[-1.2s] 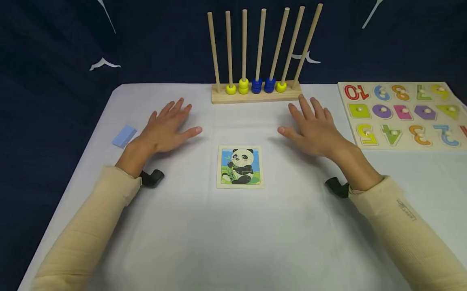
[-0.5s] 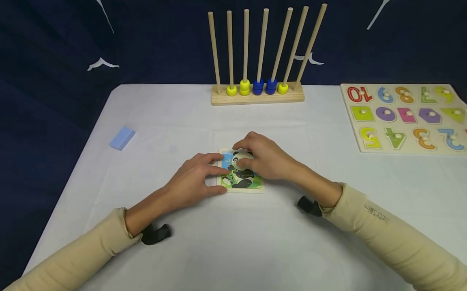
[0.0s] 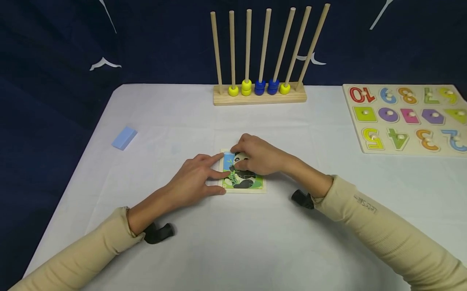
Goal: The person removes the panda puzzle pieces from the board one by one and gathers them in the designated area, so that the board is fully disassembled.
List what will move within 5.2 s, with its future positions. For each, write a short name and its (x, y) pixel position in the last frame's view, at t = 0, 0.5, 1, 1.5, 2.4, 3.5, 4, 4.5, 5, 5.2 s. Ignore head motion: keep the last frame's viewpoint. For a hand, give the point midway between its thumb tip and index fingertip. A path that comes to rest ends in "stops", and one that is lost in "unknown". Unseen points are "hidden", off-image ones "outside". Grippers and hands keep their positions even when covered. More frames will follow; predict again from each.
blue sky corner puzzle piece: (230, 160) (230, 160) (229, 160) (229, 160) (229, 159) (229, 158) (229, 157) (232, 156) (245, 158) (257, 157)
right hand: (238, 159) (237, 161) (237, 162) (237, 162) (235, 160) (235, 158) (235, 156) (239, 156) (252, 158) (263, 156)

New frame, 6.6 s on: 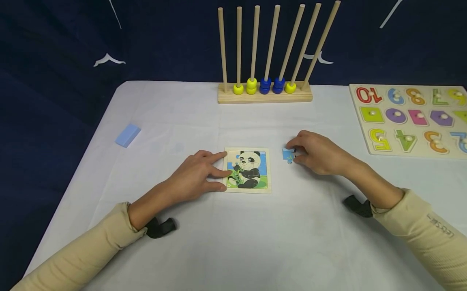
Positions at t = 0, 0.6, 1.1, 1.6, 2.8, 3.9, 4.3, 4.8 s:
right hand: (295, 155) (296, 155) (295, 152) (277, 147) (247, 163) (250, 159) (251, 157) (252, 156)

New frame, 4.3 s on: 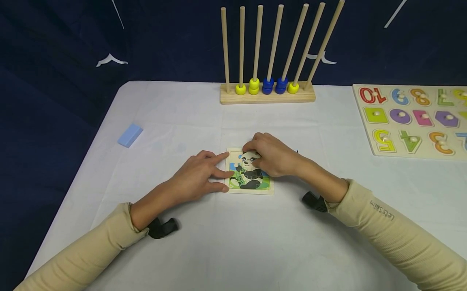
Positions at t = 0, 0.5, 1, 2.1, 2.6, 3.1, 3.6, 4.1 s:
panda face puzzle piece: (250, 158) (250, 156) (252, 159) (278, 162) (298, 160) (311, 156) stops
right hand: (254, 158) (254, 157) (257, 161) (283, 163) (303, 161) (316, 157) stops

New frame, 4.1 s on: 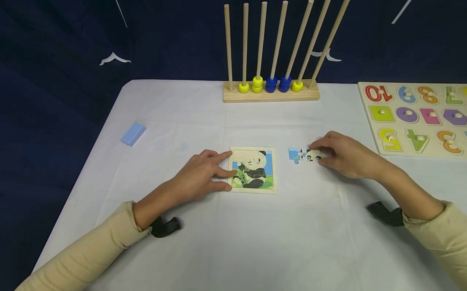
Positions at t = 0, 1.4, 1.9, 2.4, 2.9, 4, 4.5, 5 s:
right hand: (319, 156) (264, 155) (265, 163) (267, 165) (264, 158) (269, 154) (271, 156) (276, 157)

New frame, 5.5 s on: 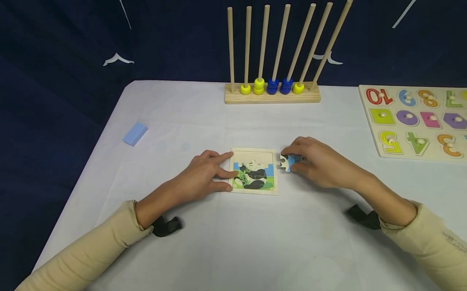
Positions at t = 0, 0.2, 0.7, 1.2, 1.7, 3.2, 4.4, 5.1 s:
panda ear and sky corner puzzle piece: (288, 162) (296, 163) (320, 160) (334, 158) (335, 157) hidden (333, 157) (333, 157)
right hand: (291, 162) (299, 163) (324, 161) (338, 158) (338, 158) (290, 170) (247, 173) (246, 172)

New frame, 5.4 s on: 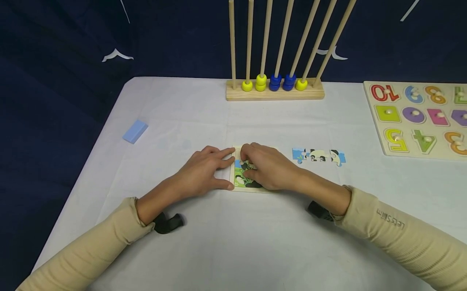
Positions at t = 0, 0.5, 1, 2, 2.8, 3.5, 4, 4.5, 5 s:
bamboo and panda paw puzzle piece: (242, 167) (242, 167) (243, 168) (266, 167) (290, 171) (304, 172) stops
right hand: (249, 170) (248, 171) (248, 170) (272, 171) (297, 175) (310, 176) stops

